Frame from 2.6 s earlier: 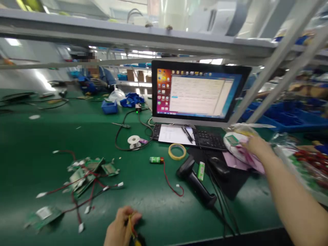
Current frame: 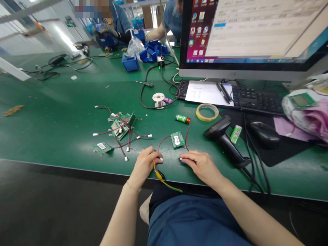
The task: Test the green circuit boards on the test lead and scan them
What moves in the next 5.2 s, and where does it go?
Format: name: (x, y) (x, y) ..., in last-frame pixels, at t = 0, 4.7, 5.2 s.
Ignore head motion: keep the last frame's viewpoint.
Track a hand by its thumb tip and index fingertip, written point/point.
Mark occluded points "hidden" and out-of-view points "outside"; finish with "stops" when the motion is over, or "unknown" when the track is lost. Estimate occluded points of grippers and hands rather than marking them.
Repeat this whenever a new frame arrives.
yellow test lead: (160, 176) (170, 177) (164, 174)
green circuit board with red wire: (177, 140) (177, 139) (173, 147)
left hand: (162, 160)/(162, 160) (165, 155)/(169, 154) (157, 152)/(162, 147)
right hand: (183, 159)/(177, 159) (182, 134)/(182, 130) (181, 148)/(167, 139)

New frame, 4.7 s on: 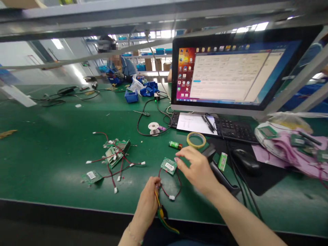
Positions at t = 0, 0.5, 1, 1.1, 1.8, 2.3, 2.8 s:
yellow test lead: (161, 211) (155, 208) (157, 214) (157, 215) (160, 219) stops
green circuit board with red wire: (169, 166) (166, 176) (166, 173) (166, 174) stops
left hand: (157, 185)/(161, 183) (149, 181)/(154, 175) (156, 186)/(158, 189) (156, 187)/(161, 188) (162, 194)/(167, 192) (162, 192)/(166, 192) (164, 189)/(166, 191)
right hand: (172, 161)/(173, 158) (174, 176)/(159, 166) (165, 185)/(171, 166) (165, 184)/(170, 165) (167, 186)/(166, 164) (167, 185)/(163, 164) (168, 185)/(162, 166)

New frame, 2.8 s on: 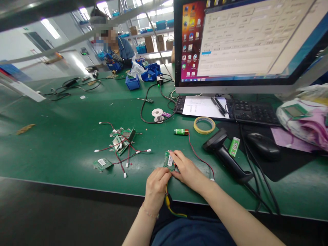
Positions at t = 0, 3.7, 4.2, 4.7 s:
black computer mouse: (263, 146) (264, 142) (262, 143) (267, 140)
right hand: (175, 171)/(168, 153) (255, 145)/(258, 137) (256, 145)/(258, 137) (239, 150)/(244, 140)

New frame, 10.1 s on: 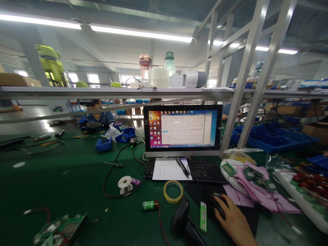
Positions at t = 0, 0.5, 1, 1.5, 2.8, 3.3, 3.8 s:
green circuit board with red wire: hidden hidden outside outside hidden (202, 193) hidden
right hand: (217, 208)/(215, 197) outside outside outside unknown

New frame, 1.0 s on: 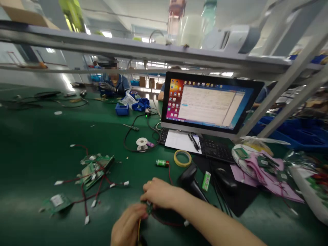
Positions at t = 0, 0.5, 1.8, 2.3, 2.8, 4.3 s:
yellow test lead: hidden outside hidden hidden (137, 232) outside
green circuit board with red wire: (150, 206) (141, 196) hidden (218, 163) hidden hidden
right hand: (149, 206)/(144, 204) (178, 225)/(174, 220) unknown

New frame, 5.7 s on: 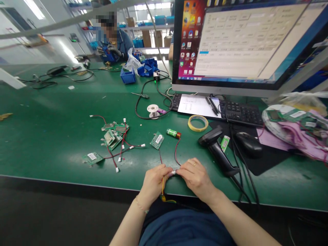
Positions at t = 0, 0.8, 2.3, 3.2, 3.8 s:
yellow test lead: (163, 195) (165, 195) hidden (157, 189) (160, 191)
green circuit board with red wire: (157, 140) (157, 141) (155, 141) (165, 155) (166, 156)
left hand: (172, 173)/(174, 174) (174, 178)/(172, 181) unknown
right hand: (179, 172)/(176, 175) (174, 181)/(178, 175) (153, 149)/(153, 132) (168, 164)/(162, 142) (169, 165)/(160, 147)

